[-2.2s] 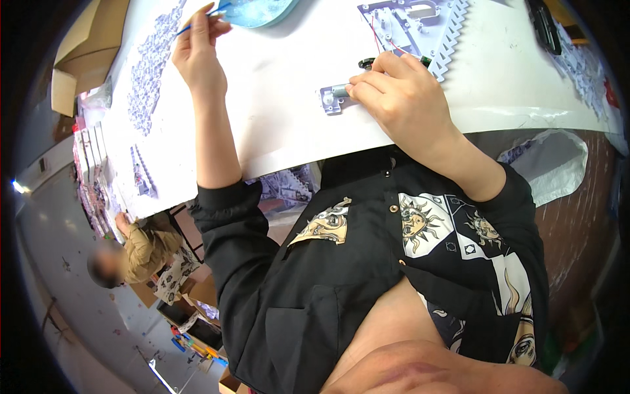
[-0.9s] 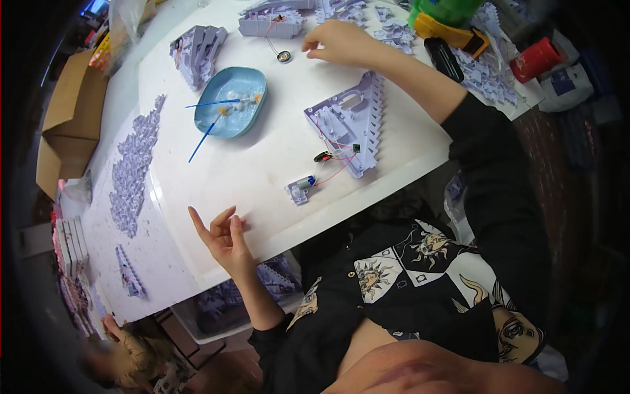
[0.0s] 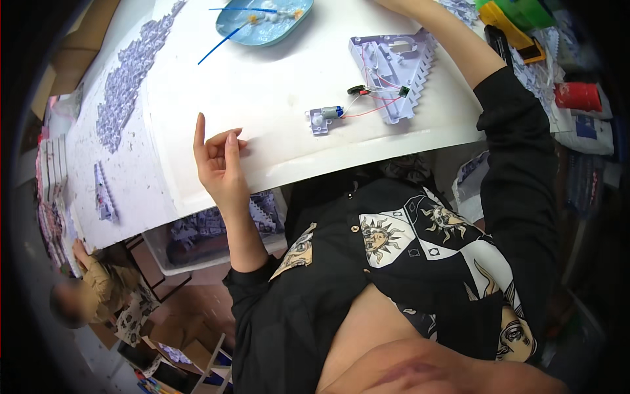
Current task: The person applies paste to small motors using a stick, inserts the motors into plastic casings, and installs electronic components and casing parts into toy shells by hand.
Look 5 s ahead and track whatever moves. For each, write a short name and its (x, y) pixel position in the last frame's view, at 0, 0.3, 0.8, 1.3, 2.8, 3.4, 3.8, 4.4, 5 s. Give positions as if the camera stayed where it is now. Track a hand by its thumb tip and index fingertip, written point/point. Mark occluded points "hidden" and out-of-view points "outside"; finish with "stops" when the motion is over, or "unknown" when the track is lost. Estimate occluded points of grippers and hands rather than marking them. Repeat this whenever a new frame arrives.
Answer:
small motor with blue tip: (333, 112) (333, 112) (333, 112) (333, 112) (309, 114) (312, 115) (326, 112) (323, 107) (319, 102)
small lavender motor casing base: (319, 122) (319, 122) (319, 122) (319, 122) (278, 129) (297, 132) (310, 129) (308, 117) (305, 110)
small lavender motor casing cover: hidden hidden (464, 22) (427, 44) hidden (299, 122) (315, 118) (305, 111) (305, 102)
left hand: (232, 136)/(203, 115) (229, 142)/(201, 124) (231, 141)/(202, 122) (296, 135)/(296, 103) (284, 145)/(268, 111) (293, 143)/(296, 109) (299, 140)/(312, 107) (297, 129)/(302, 100) (307, 118)/(301, 94)
right hand: outside outside (463, 28)/(464, 19) (436, 54)/(425, 41) (357, 115)/(354, 107) (364, 123)/(358, 113) (358, 124)/(354, 114) (340, 111)/(340, 102) (329, 101)/(332, 94)

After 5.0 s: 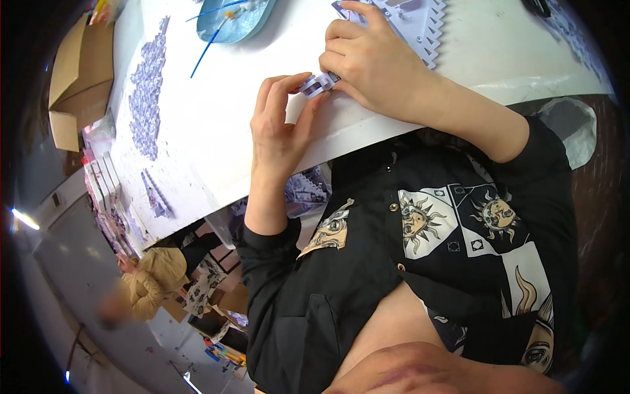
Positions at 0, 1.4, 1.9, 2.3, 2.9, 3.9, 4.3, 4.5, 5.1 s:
lavender triangular toy shell with wiring: (406, 22) (402, 21) (389, 15) (364, 82) (150, 208) (185, 171) (163, 174) (162, 204) (162, 204)
left hand: (321, 97)/(306, 75) (378, 51)/(381, 22) (365, 57)/(373, 11) (345, 124)/(337, 109) (170, 209)/(167, 213) (180, 200)/(172, 188) (195, 167)/(181, 176) (196, 195)/(192, 200) (166, 113)/(158, 108)
right hand: (337, 76)/(339, 68) (403, 27)/(393, 4) (400, 39)/(391, 10) (456, 13)/outside (457, 7)/outside (429, 20)/(423, 13) (437, 34)/(433, 29) (414, 42)/(416, 37) (408, 136)/(422, 117)

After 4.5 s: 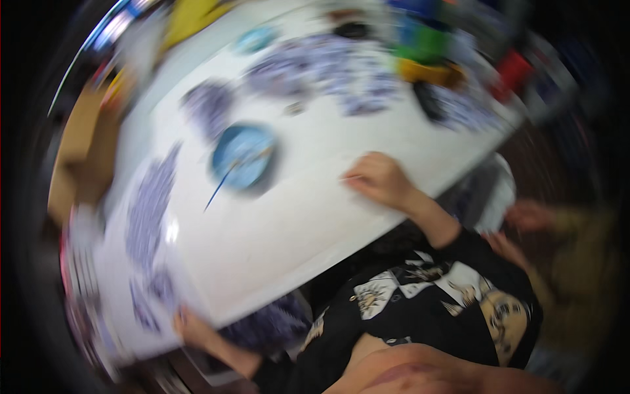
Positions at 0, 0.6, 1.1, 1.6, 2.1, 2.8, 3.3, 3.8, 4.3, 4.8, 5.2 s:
left hand: (185, 307)/(179, 311) (173, 227)/(165, 220) (182, 246)/(173, 236) (243, 266)/(227, 254) (277, 259)/(266, 246) (275, 248)/(263, 235) (270, 244)/(259, 231) (267, 254)/(255, 243) (272, 251)/(260, 239) (268, 252)/(257, 241) (271, 256)/(261, 244)
right hand: (349, 184)/(351, 180) (350, 243)/(356, 229) (437, 214)/(442, 209) (425, 210)/(417, 208) (326, 164)/(319, 168) (342, 166)/(336, 167) (342, 174)/(336, 173) (334, 185)/(328, 183) (343, 193)/(337, 190) (342, 196)/(335, 193) (346, 198)/(338, 195)

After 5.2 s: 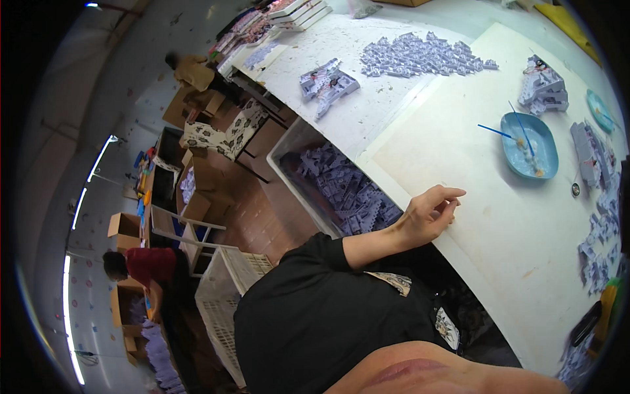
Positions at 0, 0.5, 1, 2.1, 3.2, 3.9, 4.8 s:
handful of small lavender casing parts: hidden hidden hidden (567, 320) (599, 257) stops
lavender triangular toy shell with wiring: (597, 154) (597, 154) (597, 154) (597, 154) (597, 154) (601, 151) (604, 207)
left hand: (452, 206)/(462, 193) (441, 190)/(448, 174) (461, 187)/(470, 174) (462, 199)/(471, 179) (461, 191)/(469, 172) (464, 190)/(473, 172) (466, 195)/(475, 179)
right hand: (489, 256)/(490, 247) (472, 362)/(479, 359) (484, 382)/(485, 379) (573, 300)/(582, 291) (596, 282)/(611, 271) (606, 170)/(610, 164) (596, 263)/(602, 263)

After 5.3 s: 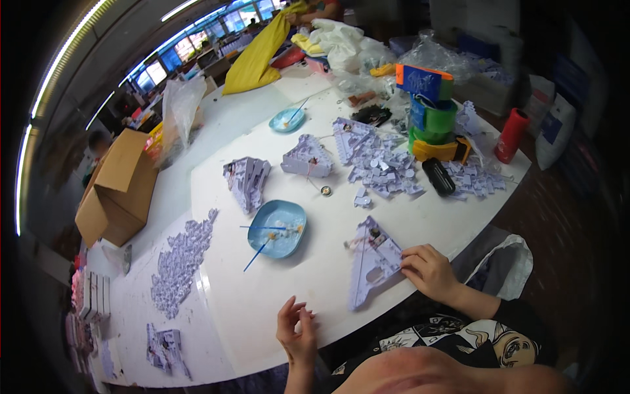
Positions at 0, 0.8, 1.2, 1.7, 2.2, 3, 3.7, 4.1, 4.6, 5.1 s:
left hand: (304, 311)/(293, 297) (334, 290)/(333, 271) (337, 294)/(336, 273) (336, 294)/(337, 274) (338, 287)/(340, 270) (337, 285)/(339, 268) (337, 286)/(340, 268) (338, 285)/(340, 267) (343, 284)/(345, 267) (345, 283)/(348, 266)

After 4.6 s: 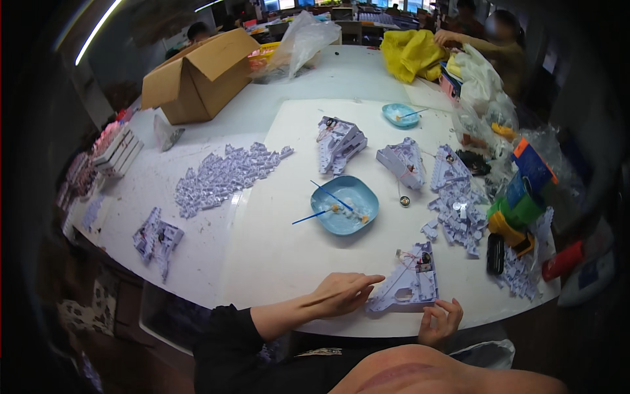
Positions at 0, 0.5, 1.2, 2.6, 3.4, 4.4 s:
lavender triangular toy shell with wiring: (409, 280) (409, 280) (409, 280) (412, 285) (406, 255) (406, 255)
small motor with blue tip: (424, 267) (424, 267) hidden (421, 267) (390, 276) (389, 267)
left hand: (370, 289)/(383, 277) (372, 291)/(386, 278) (361, 291)/(377, 277) (412, 243)/(419, 238) (373, 279)/(376, 269) (382, 272)/(381, 258)
right hand: (425, 309)/(429, 311) (427, 307)/(432, 309) (422, 314)/(425, 316) (414, 312)/(427, 305) (398, 290)/(401, 280) (407, 270)/(414, 261)

